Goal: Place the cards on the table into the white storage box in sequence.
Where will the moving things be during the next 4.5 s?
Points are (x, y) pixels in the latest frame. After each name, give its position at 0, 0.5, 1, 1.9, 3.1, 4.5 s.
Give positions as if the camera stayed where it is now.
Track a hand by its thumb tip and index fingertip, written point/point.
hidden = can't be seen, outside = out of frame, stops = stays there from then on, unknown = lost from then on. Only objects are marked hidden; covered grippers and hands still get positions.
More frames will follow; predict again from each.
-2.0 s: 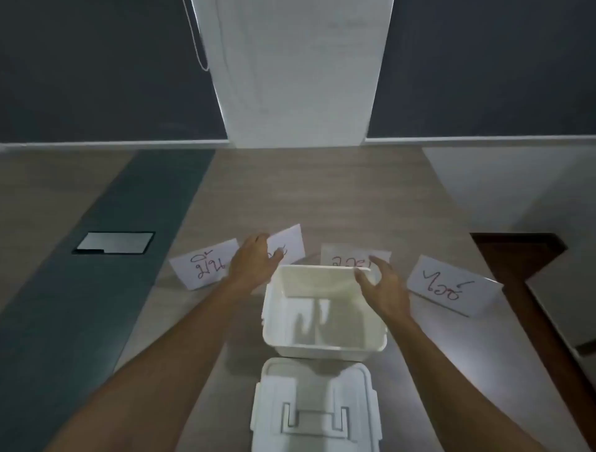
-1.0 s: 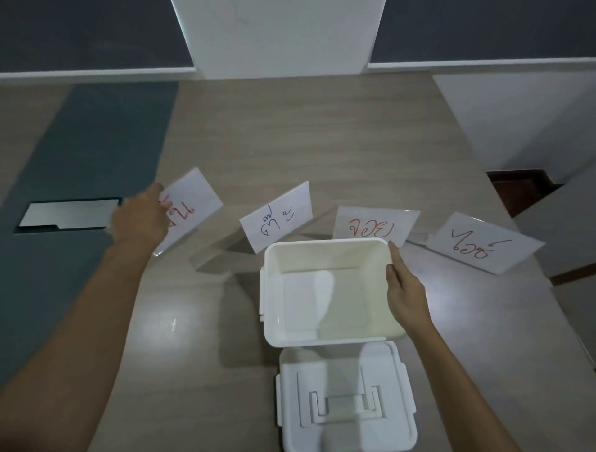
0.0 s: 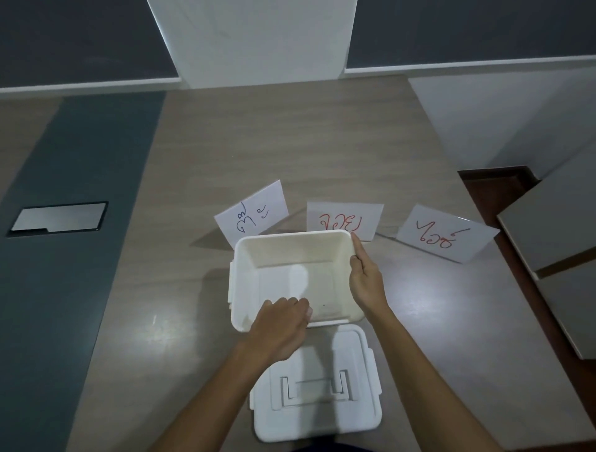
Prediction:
white card with dark Thai writing (ต๊ะ): (252, 213) (258, 207) (261, 204) (312, 314) hidden hidden
white card with red Thai writing (จอย): (344, 220) (344, 220) (344, 220) (344, 220) (331, 214) (300, 301)
white storage box: (296, 279) (295, 281) (295, 281) (294, 278) (299, 279) (307, 269)
left hand: (305, 309)/(301, 315) (271, 208)/(267, 201) (242, 195)/(244, 192) (289, 305)/(296, 306) (236, 281)/(235, 254) (248, 273)/(247, 246)
right hand: (357, 259)/(352, 233) (356, 259)/(352, 234) (356, 259)/(352, 235) (356, 259)/(352, 235) (348, 206)/(345, 205) (313, 275)/(311, 279)

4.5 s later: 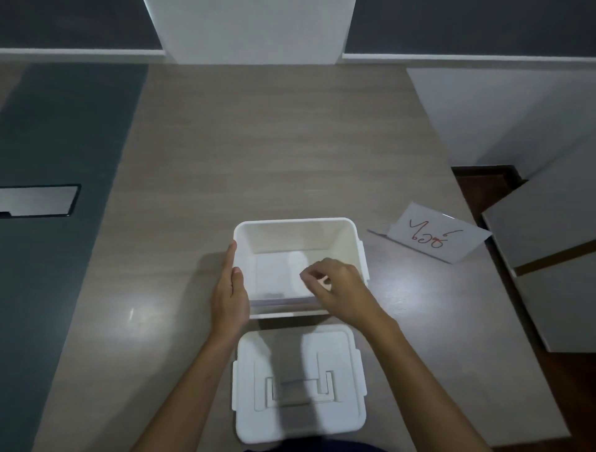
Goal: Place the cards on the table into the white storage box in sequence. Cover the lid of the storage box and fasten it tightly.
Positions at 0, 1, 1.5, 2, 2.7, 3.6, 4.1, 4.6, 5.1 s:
white card with red Thai writing (ไอซ์): (436, 233) (416, 217) (328, 229) (304, 290) hidden hidden hidden hidden hidden
white storage box: (298, 267) (358, 253) (344, 259) (344, 264) (349, 299) (349, 299) (349, 299) (349, 299) (331, 300)
white box lid with handle: (299, 383) (299, 383) (299, 383) (299, 383) (299, 383) (307, 382) (334, 332) (328, 263) (314, 270)
left hand: (235, 270)/(235, 242) (265, 256)/(267, 230) (265, 255)/(266, 229) (264, 257)/(267, 230) (233, 294)/(227, 289) (265, 373)/(240, 361) (284, 332)/(244, 305) (288, 250)/(264, 234) (271, 265)/(263, 272)
right hand: (306, 276)/(303, 279) (430, 212)/(433, 207) (348, 223)/(348, 220) (317, 281)/(306, 283) (363, 300)/(362, 302) (354, 371)/(375, 359) (400, 334)/(422, 324) (384, 257)/(396, 254) (370, 251)/(378, 250)

